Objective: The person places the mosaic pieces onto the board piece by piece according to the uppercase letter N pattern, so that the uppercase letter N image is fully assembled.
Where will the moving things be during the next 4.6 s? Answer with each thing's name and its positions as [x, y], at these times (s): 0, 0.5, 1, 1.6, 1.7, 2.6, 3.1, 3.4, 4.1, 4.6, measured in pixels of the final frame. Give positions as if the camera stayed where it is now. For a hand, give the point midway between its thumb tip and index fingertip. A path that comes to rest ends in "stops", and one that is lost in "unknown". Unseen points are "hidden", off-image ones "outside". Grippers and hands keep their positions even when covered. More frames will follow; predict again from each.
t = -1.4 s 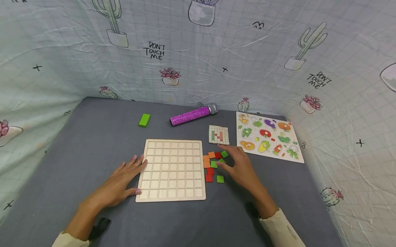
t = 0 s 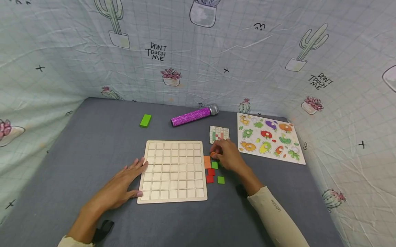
orange square tile: [213, 155] [204, 154] [191, 156] [183, 160] stops
orange square tile: [207, 159] [207, 159] [207, 159] [207, 159] [207, 159] [207, 159] [207, 159] [207, 159] [195, 161] [185, 167]
right hand: [209, 155] [203, 153] [191, 156] [182, 159] [182, 159] [202, 154] [204, 159] [204, 157] [194, 161] [185, 166]

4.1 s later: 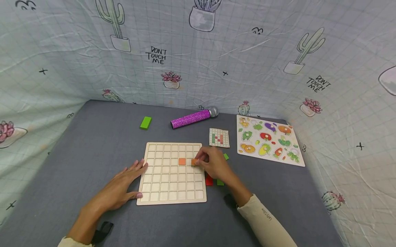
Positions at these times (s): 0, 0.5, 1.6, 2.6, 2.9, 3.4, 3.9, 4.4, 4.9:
orange square tile: [194, 162] [184, 168] stops
orange square tile: hidden hidden hidden [207, 167] [207, 168] [202, 167] [189, 175] [181, 176] [181, 177]
right hand: [194, 162] [184, 167] [183, 168] [204, 168] [204, 168] [201, 167] [189, 174] [182, 176] [182, 177]

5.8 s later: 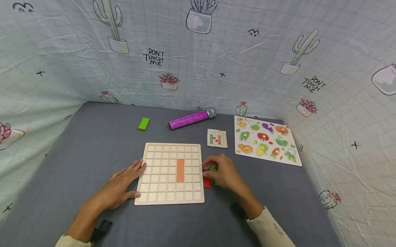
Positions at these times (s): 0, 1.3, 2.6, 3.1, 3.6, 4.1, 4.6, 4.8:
red square tile: [207, 178] [207, 178] [181, 185] stops
right hand: [201, 171] [203, 178] [182, 184] [181, 187] [183, 184] [198, 180] [204, 186] [204, 187]

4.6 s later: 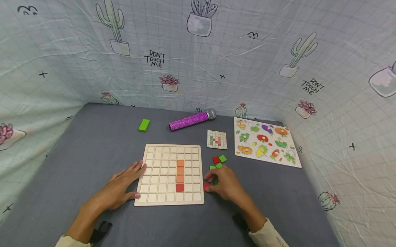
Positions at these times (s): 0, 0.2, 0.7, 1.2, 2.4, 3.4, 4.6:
red square tile: [207, 187] [207, 187] [207, 186] [200, 185] [172, 178] stops
right hand: [204, 187] [204, 188] [204, 188] [199, 184] [173, 178] [176, 176] [212, 158]

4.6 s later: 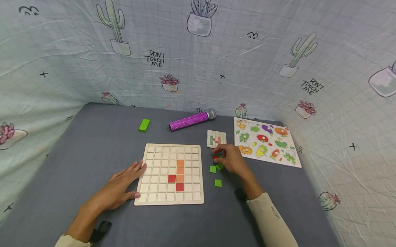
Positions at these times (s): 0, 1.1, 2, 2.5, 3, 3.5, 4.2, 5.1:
red square tile: [215, 159] [208, 159] [185, 166] [174, 168] [167, 170] stops
right hand: [211, 157] [208, 159] [185, 166] [174, 168] [166, 169] [164, 170] [171, 168] [199, 168]

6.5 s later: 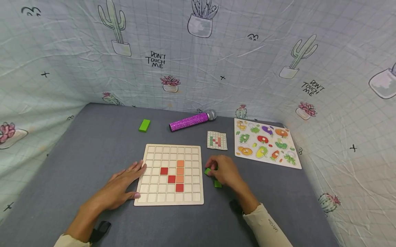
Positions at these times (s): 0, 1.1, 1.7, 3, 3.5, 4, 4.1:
green square tile: [208, 172] [180, 166] [167, 165] [156, 164] stops
right hand: [206, 172] [180, 166] [167, 164] [157, 162] [158, 162] [166, 164] [169, 166]

